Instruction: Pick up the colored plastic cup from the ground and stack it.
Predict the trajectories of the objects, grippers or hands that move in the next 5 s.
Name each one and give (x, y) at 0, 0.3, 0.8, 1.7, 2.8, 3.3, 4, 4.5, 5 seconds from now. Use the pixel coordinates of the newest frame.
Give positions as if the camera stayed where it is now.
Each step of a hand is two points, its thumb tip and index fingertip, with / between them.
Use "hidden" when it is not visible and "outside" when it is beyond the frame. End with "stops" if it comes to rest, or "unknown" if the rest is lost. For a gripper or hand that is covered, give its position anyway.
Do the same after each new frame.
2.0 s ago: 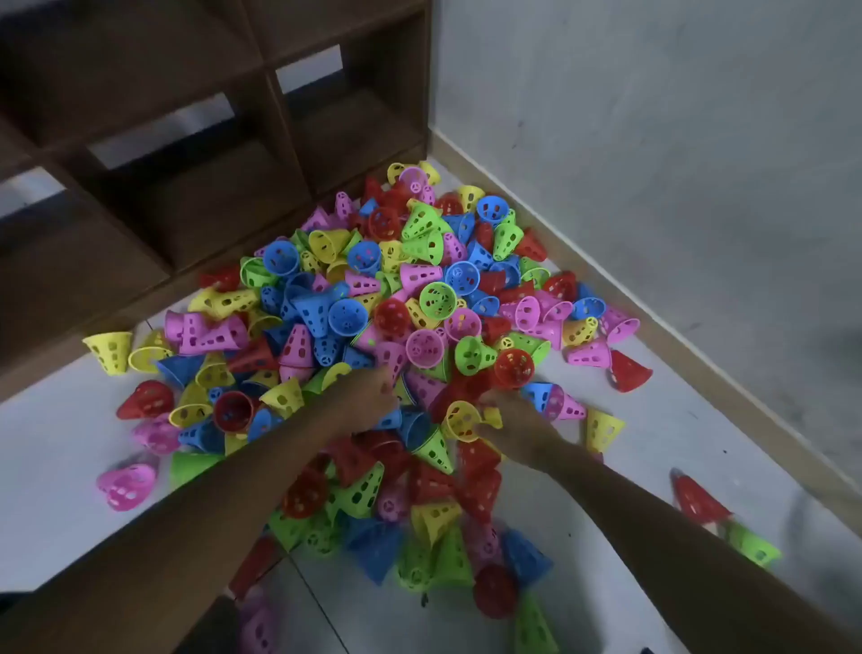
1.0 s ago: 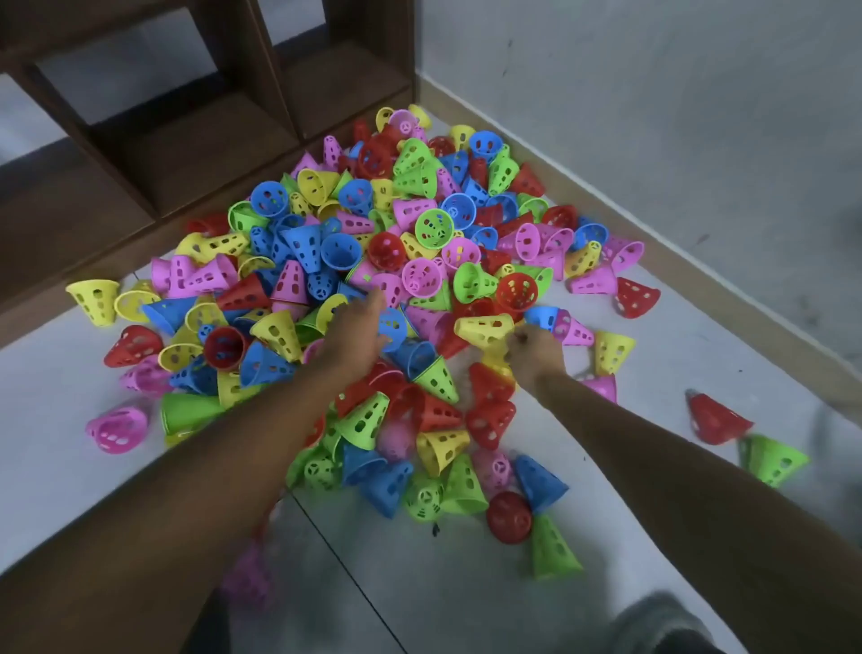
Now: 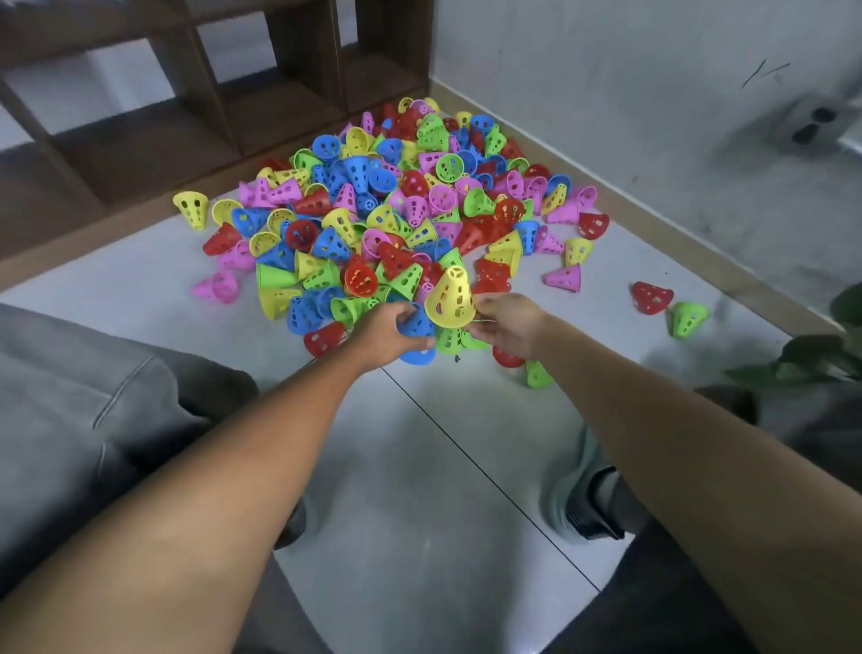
yellow perforated cup: (450, 298) (438, 312) (434, 344) (428, 380) (428, 380) hidden hidden hidden hidden
blue perforated cup: (418, 334) (430, 347) (432, 371) hidden hidden hidden hidden hidden hidden
green perforated cup: (448, 341) (448, 341) (448, 341) (448, 341) (435, 332) (429, 381) (429, 381) (429, 381) hidden
green perforated cup: (473, 340) (473, 340) (473, 340) (473, 340) (483, 330) (471, 330) (441, 293) (425, 353) (423, 382)
pink perforated cup: (496, 320) (496, 320) (496, 320) (496, 320) hidden hidden (487, 297) (500, 333) (485, 345)
red perforated cup: (508, 356) (508, 356) (508, 356) (508, 356) (508, 356) (473, 376) (502, 340) (529, 364) (512, 373)
left hand: (436, 343)/(417, 315) (444, 347)/(437, 320) (447, 368)/(431, 338) (444, 330)/(438, 315) (425, 314)/(416, 313) (434, 330)/(430, 339) (449, 289)/(442, 292) (435, 361)/(427, 345) (420, 390)/(409, 330)
right hand: (477, 310)/(464, 309) (464, 315)/(449, 315) (481, 320)/(479, 323) (477, 338)/(494, 305) (502, 337)/(494, 322) (485, 334)/(486, 323) (497, 294)/(482, 282) (500, 328)/(496, 305) (483, 346)/(487, 318)

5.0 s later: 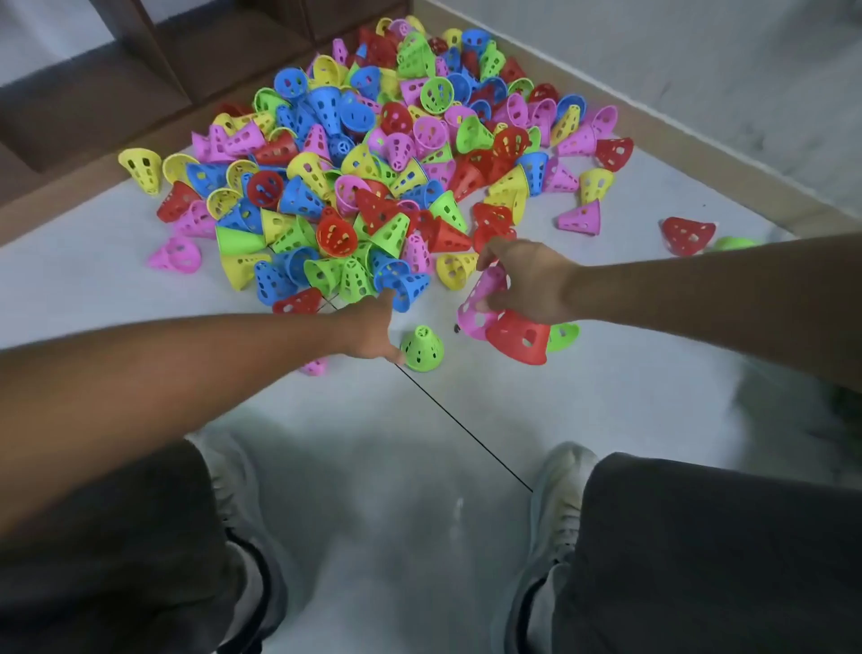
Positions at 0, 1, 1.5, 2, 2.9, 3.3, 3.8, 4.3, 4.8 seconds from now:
pink perforated cup: (481, 302) (412, 330) (406, 293) (406, 293) hidden hidden hidden hidden hidden
red perforated cup: (519, 336) (449, 360) (431, 341) (465, 315) (438, 296) (419, 317) stops
pink perforated cup: (314, 365) (300, 343) (313, 345) (396, 277) (405, 310) (405, 310) hidden hidden hidden
red perforated cup: (298, 303) (298, 303) (298, 303) (298, 303) (298, 303) (312, 299) (305, 317) (360, 305) (377, 307)
yellow perforated cup: (455, 270) (455, 270) (455, 270) (455, 270) (455, 270) (455, 270) (455, 273) (443, 278) (435, 284)
left hand: (407, 362)/(391, 291) (306, 344)/(312, 328) (312, 358)/(312, 330) (412, 290)/(403, 275) (375, 290)/(368, 267) (324, 294)/(309, 277) (318, 313)/(293, 300) (369, 306)/(355, 292) (393, 308)/(379, 277)
right hand: (477, 304)/(482, 268) (422, 329)/(409, 298) (412, 314)/(404, 289) (461, 264)/(464, 263) (434, 254)/(431, 241) (400, 263)/(407, 252) (447, 270)/(449, 249) (423, 291)/(423, 273) (424, 302)/(418, 290)

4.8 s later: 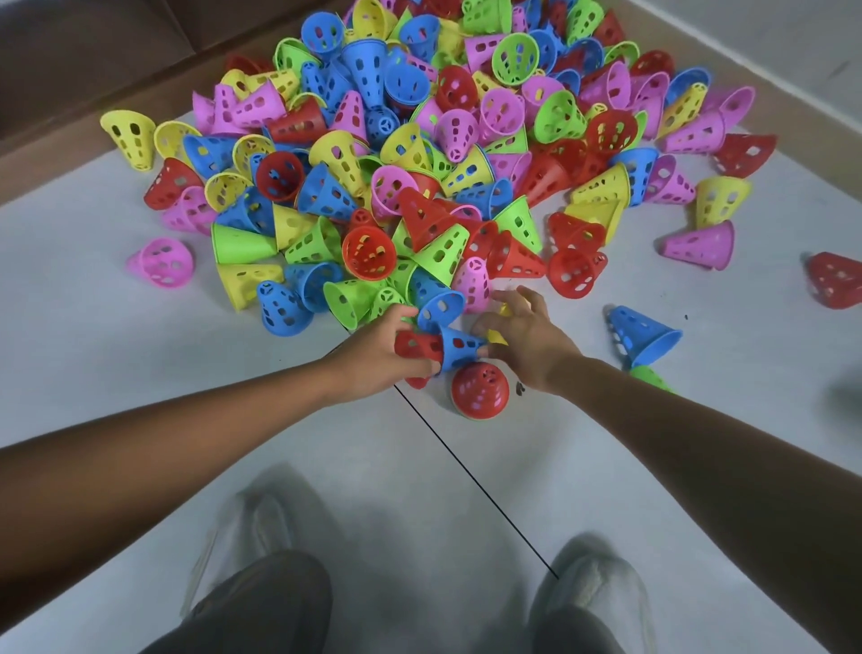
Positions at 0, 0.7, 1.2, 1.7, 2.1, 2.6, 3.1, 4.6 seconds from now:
red perforated cup: (418, 353) (417, 363) (449, 342) (496, 425) hidden hidden hidden hidden
blue perforated cup: (459, 348) (445, 355) (473, 328) (491, 397) (485, 411) hidden hidden hidden
yellow perforated cup: (497, 328) (550, 371) (572, 414) (571, 407) (527, 368) (483, 401) stops
blue perforated cup: (436, 301) (436, 301) (436, 301) (436, 301) (436, 301) (436, 301) (442, 308) (456, 325)
green perforated cup: (651, 379) (651, 379) (651, 379) (651, 379) (651, 379) (651, 379) (649, 390) (580, 399)
blue perforated cup: (642, 336) (642, 336) (642, 336) (642, 336) (642, 336) (642, 336) (640, 334) (596, 340)
left hand: (442, 371)/(424, 315) (448, 382)/(417, 345) (486, 380)/(474, 337) (486, 439)/(500, 366) (443, 403)/(456, 366) (427, 362)/(432, 338) (440, 330)/(458, 293) (483, 370)/(483, 278)
right hand: (481, 351)/(472, 332) (545, 327)/(541, 328) (582, 374)/(565, 383) (585, 400)/(588, 388) (516, 378)/(556, 329) (490, 404)/(509, 354) (633, 392)/(652, 345) (573, 392)/(593, 358)

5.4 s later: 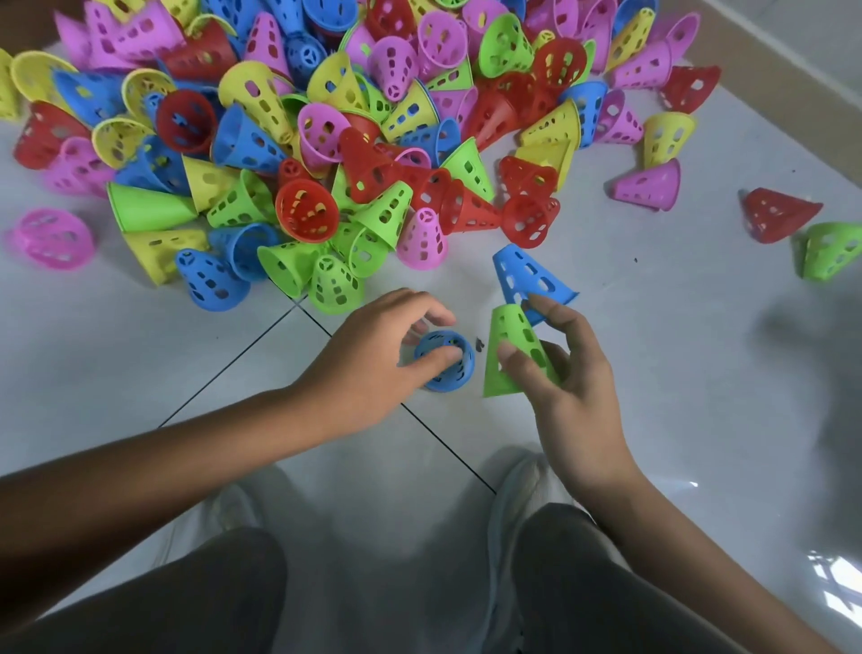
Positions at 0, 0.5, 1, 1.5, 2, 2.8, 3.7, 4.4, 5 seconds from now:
green perforated cup: (516, 353) (467, 344) (444, 364) (444, 364) hidden hidden hidden hidden hidden
blue perforated cup: (531, 281) (509, 251) (518, 292) (447, 336) (417, 347) (417, 347) (417, 347) hidden hidden
green perforated cup: (335, 285) (335, 285) (335, 285) (335, 285) (335, 285) (330, 285) (371, 266) (399, 349) hidden
pink perforated cup: (422, 240) (422, 240) (422, 240) (422, 240) (422, 240) (422, 240) (474, 273) (429, 310) (409, 346)
left hand: (452, 351)/(450, 326) (451, 307)/(453, 300) (447, 338)/(442, 305) (449, 357)/(445, 299) (390, 327)/(391, 280) (330, 292)/(320, 263) (348, 248)/(345, 232) (341, 340)/(338, 316) (269, 285)/(265, 251)
right hand: (507, 346)/(528, 303) (497, 321)/(509, 280) (564, 312)/(552, 304) (503, 333)/(492, 331) (497, 313)/(473, 331) (437, 250)/(439, 222) (492, 260)/(507, 220) (446, 299)/(467, 257) (411, 297)/(408, 285)

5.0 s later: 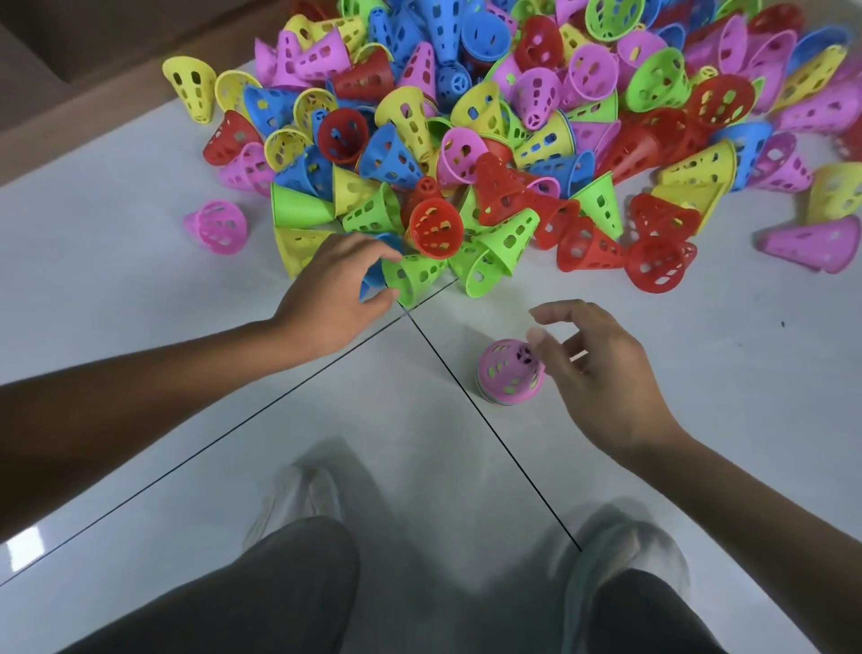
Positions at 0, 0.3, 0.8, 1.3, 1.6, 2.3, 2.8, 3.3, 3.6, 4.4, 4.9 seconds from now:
green perforated cup: (412, 276) (412, 276) (412, 276) (402, 280) (417, 269) (512, 326) (521, 382) (515, 391) stops
green perforated cup: (477, 267) (477, 267) (477, 267) (459, 277) (473, 284) (539, 276) (553, 330) (534, 339) (534, 322) (550, 313) (519, 300)
green perforated cup: (508, 237) (508, 237) (501, 245) (493, 250) (519, 256) (601, 257) (629, 288) (615, 284) (625, 278) (626, 284) (617, 300)
red perforated cup: (554, 222) (554, 222) (554, 222) (536, 212) (540, 217) (524, 239) (551, 266) (555, 263) (566, 254) (578, 232) (573, 239)
left hand: (393, 293)/(395, 261) (409, 304)/(406, 246) (406, 328)/(403, 270) (407, 309)/(375, 274) (425, 297)/(408, 273) (521, 352)/(502, 308) (521, 390)/(511, 339) (539, 330)/(547, 294) (515, 292)/(520, 302) (531, 253)/(522, 279) (518, 245)/(523, 254)
right hand: (537, 329)/(533, 316) (521, 294)/(527, 261) (474, 263)/(493, 215) (466, 270)/(478, 226) (483, 283)/(497, 237) (565, 275)/(588, 236) (608, 320)/(630, 260) (590, 320)/(617, 257) (600, 315)/(632, 248) (572, 313)/(618, 252) (618, 287)/(605, 266)

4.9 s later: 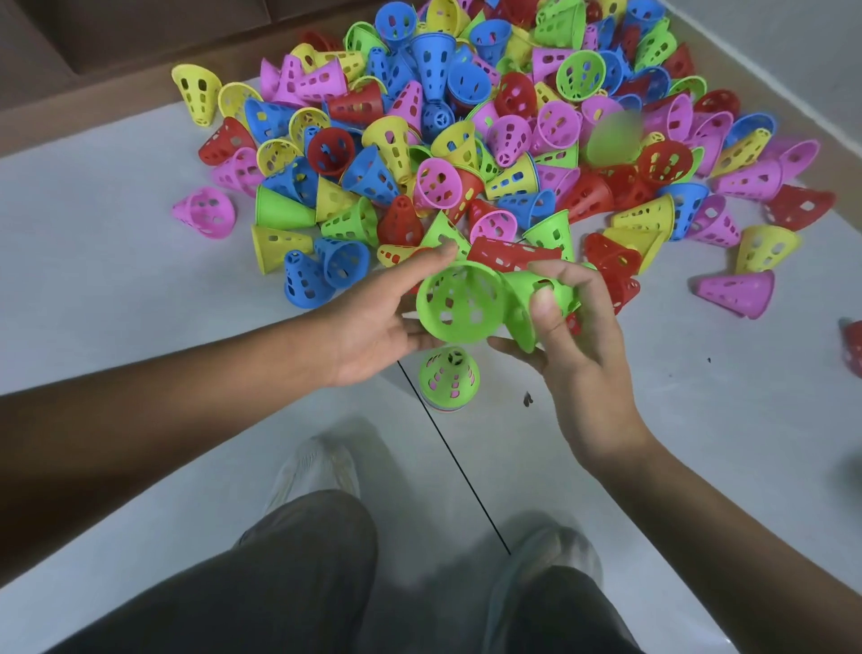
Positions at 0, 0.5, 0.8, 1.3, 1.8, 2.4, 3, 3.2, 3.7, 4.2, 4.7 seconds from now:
green perforated cup: (461, 302) (450, 341) (448, 378) hidden hidden hidden hidden hidden hidden hidden hidden
green perforated cup: (536, 305) (548, 310) (507, 330) (446, 355) (447, 374) hidden hidden hidden hidden hidden hidden
red perforated cup: (512, 255) (530, 265) (495, 284) (436, 301) (417, 290) (450, 374) stops
yellow cup with red cup nested inside: (396, 255) (396, 255) (396, 255) (396, 255) (396, 255) (396, 255) (412, 266) (412, 270) (412, 270) (415, 280) (456, 355)
bunch of red perforated cups: hidden hidden hidden (540, 312) (540, 312) (540, 312) (545, 282) (550, 281) (546, 263) (563, 270) (563, 294)
left hand: (459, 252)/(470, 264) (462, 379)/(450, 284) (439, 362)/(437, 299) (422, 324)/(423, 289) (399, 302)/(399, 272) (448, 345)/(449, 300) (411, 277)/(411, 228) (410, 288)/(416, 235) (416, 293)/(413, 242) (435, 309)/(439, 245) (460, 374)/(473, 311)
right hand: (533, 291)/(531, 277) (557, 298)/(538, 282) (504, 328)/(492, 308) (444, 366)/(428, 340) (434, 395)/(467, 301) (524, 355)/(533, 318) (522, 332)/(547, 298) (529, 327)/(548, 300) (554, 300)/(553, 299) (610, 269)/(566, 275) (615, 279)/(569, 283)

